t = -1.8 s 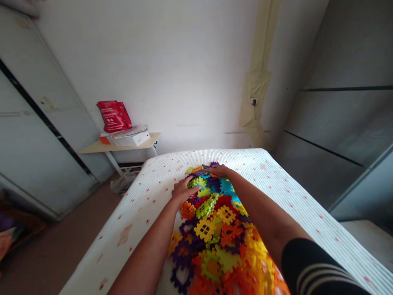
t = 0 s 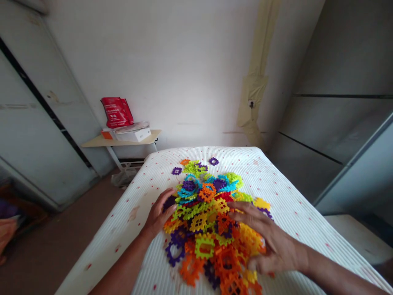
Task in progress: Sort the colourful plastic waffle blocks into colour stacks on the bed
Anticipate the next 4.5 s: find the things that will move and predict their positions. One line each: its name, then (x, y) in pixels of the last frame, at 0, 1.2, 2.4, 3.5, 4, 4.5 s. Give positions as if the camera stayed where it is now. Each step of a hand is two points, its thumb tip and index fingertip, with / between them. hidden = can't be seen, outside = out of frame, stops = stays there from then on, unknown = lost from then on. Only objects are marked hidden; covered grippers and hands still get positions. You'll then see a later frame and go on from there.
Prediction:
pile of colourful waffle blocks: (212, 221) (210, 219) (205, 209) (201, 214) (199, 214) (194, 214)
left hand: (175, 204)/(175, 191) (180, 242)/(180, 221) (193, 176)/(194, 168) (176, 178)/(183, 174) (164, 191)/(169, 190) (165, 194)/(163, 186)
right hand: (249, 270)/(232, 216) (211, 214)/(204, 197) (218, 173)/(218, 167) (194, 186)/(185, 174) (192, 193)/(184, 186) unknown

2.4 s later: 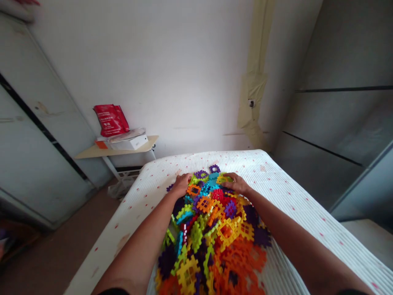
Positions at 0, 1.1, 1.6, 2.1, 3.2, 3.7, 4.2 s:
pile of colourful waffle blocks: (210, 229) (205, 244) (203, 246) (198, 238) (204, 259) (205, 258) (200, 246)
left hand: (193, 189)/(194, 179) (173, 198)/(181, 191) (157, 217)/(164, 214) (162, 215)/(159, 205) (153, 240)/(156, 216) (160, 250)/(160, 225) (159, 239)/(159, 225)
right hand: (222, 184)/(222, 177) (195, 207)/(183, 193) (192, 221)/(182, 211) unknown

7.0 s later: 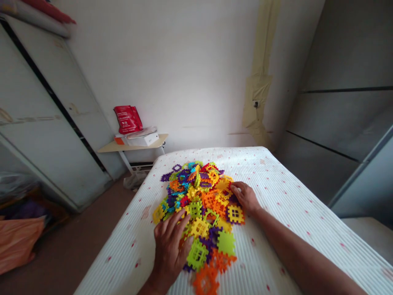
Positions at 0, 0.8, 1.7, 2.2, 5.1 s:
left hand: (189, 236)/(190, 217) (199, 180)/(196, 184) (175, 200)/(184, 197) (183, 195)/(186, 194) unknown
right hand: (232, 186)/(230, 188) (236, 187)/(233, 189) (236, 188)/(233, 189) (236, 188)/(233, 189) (255, 163)/(256, 160)

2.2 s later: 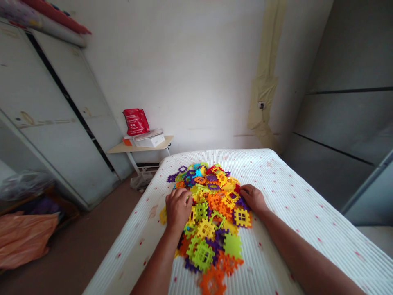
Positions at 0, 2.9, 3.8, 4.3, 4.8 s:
solid yellow waffle block: hidden hidden hidden (226, 186) (240, 177)
right hand: (242, 190)/(238, 191) (261, 165)/(262, 163) (266, 174)/(265, 171) (230, 187)/(228, 184) (244, 175)/(243, 174)

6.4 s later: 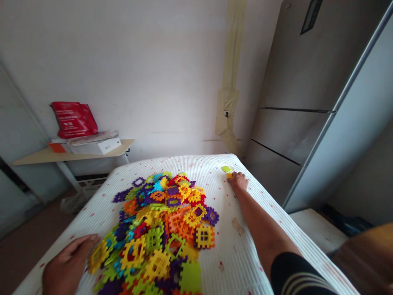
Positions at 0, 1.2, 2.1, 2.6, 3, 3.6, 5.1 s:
solid purple waffle block: (173, 191) (172, 188) (147, 215) (152, 216) (152, 216) (152, 217) (154, 221)
red waffle block: hidden hidden (178, 180) (178, 180) (171, 184) (185, 197) (186, 198)
left hand: (93, 234)/(95, 239) (169, 183)/(166, 175) (147, 223)/(145, 216) (150, 225)/(148, 220) (148, 228)/(148, 222) (148, 227)/(149, 222) (149, 223)/(146, 223)
right hand: (229, 178)/(232, 175) (217, 191)/(213, 190) (217, 191)/(213, 190) (188, 175)/(183, 171) (179, 184)/(173, 184) (194, 199)/(187, 198) (151, 238)/(154, 212)

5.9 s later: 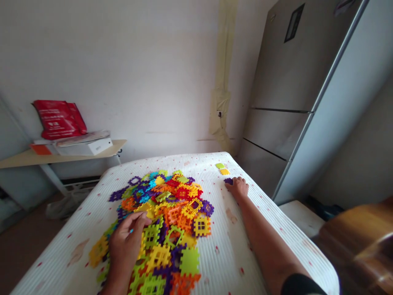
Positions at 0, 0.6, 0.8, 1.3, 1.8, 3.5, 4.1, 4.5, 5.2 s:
solid yellow waffle block: hidden hidden hidden hidden hidden (139, 209) (152, 210) (154, 212) (156, 200)
left hand: (145, 214)/(145, 215) (145, 214)/(145, 216) (143, 214)/(145, 215) (129, 216)/(131, 215) (132, 218)/(135, 216) (127, 217)/(128, 210) (146, 220)/(144, 218) (148, 219)/(147, 216) (138, 214)/(135, 209)
right hand: (228, 184)/(232, 183) (226, 181)/(232, 179) (226, 180)/(233, 178) (237, 175)/(238, 177) (214, 188)/(214, 185) (185, 194)/(181, 190) (150, 223)/(152, 199) (157, 220)/(148, 203) (160, 205)/(164, 188)

